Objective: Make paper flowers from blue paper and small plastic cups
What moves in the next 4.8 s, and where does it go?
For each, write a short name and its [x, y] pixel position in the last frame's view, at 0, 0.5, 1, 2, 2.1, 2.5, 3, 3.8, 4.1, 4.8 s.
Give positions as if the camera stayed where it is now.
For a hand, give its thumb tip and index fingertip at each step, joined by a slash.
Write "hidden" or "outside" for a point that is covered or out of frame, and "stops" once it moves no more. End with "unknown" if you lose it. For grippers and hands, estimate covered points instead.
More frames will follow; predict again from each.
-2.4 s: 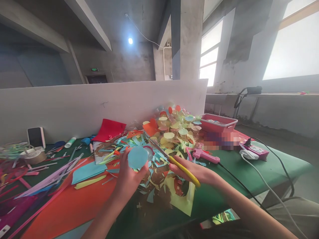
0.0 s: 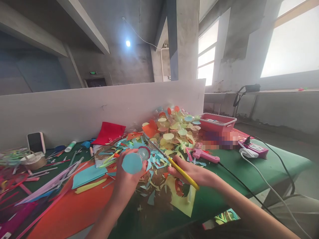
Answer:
small plastic cup with blue paper disc: [134, 162] [136, 161] [137, 161] [139, 163] [140, 164] [140, 160] [137, 157] [137, 163] [138, 163] [140, 161]
right hand: [166, 171]/[177, 170] [163, 175]/[177, 173] [164, 172]/[176, 175] [168, 176]/[178, 175] [168, 175]/[177, 174] [168, 168]/[179, 174] [165, 168]/[180, 177] [165, 174]/[175, 177] [166, 173]/[178, 177] [166, 171]/[178, 175]

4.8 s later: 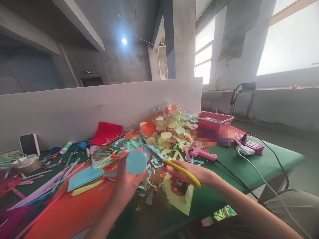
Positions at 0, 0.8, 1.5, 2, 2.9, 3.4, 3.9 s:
left hand: [144, 166]/[136, 153] [140, 162]/[137, 152] [141, 161]/[137, 152] [142, 161]/[135, 153] [145, 167]/[140, 165] [136, 172]/[133, 168] [124, 187]/[122, 191]
right hand: [163, 171]/[175, 175] [166, 173]/[176, 174] [164, 171]/[177, 174] [165, 170]/[180, 174] [166, 156]/[169, 156] [165, 156]/[169, 161] [166, 153]/[168, 159]

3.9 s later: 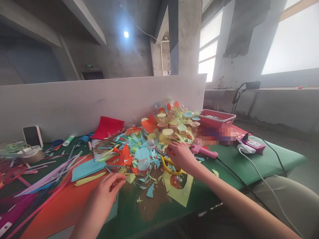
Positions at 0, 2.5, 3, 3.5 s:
small plastic cup with blue paper disc: [143, 158] [163, 87] [163, 97] hidden
right hand: [167, 149]/[169, 155] [163, 84]/[164, 84] [164, 90]/[167, 89] [167, 149]/[169, 153]

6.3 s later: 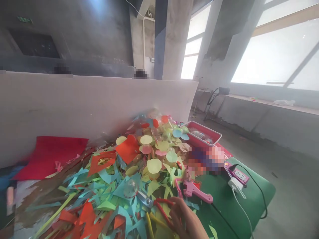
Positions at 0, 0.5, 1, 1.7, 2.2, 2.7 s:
right hand: [173, 209]/[167, 204] [177, 214]/[171, 213] outside/[147, 230] outside outside outside

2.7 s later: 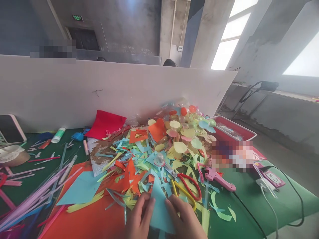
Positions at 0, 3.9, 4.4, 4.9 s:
blue paper sheet: [159, 208] [168, 196] [166, 197] [166, 192]
right hand: [164, 200]/[172, 216] [177, 206]/[170, 198] [176, 205]/[170, 199] [174, 204]/[169, 204]

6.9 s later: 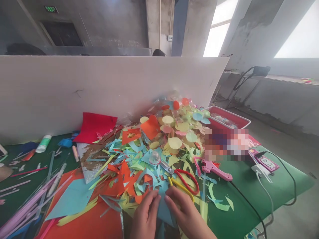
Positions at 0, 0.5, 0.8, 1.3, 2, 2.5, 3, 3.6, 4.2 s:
blue paper sheet: [164, 207] [165, 203] [165, 200] [167, 196] [170, 194] [169, 193] [171, 195] [172, 195] [165, 189]
left hand: [161, 197]/[160, 193] [158, 195]/[160, 186] [159, 192]/[163, 195] [159, 194]/[156, 198] [163, 197]/[162, 205] [160, 196]/[159, 195] [163, 198]/[164, 192] [166, 199]/[167, 208] [159, 194]/[158, 195]
right hand: [165, 196]/[167, 205] [162, 190]/[166, 199] [164, 186]/[167, 194] [166, 181]/[168, 189] [172, 183]/[171, 186] [171, 180]/[170, 182] [170, 178]/[175, 189] [171, 180]/[173, 190] [165, 199]/[165, 198]

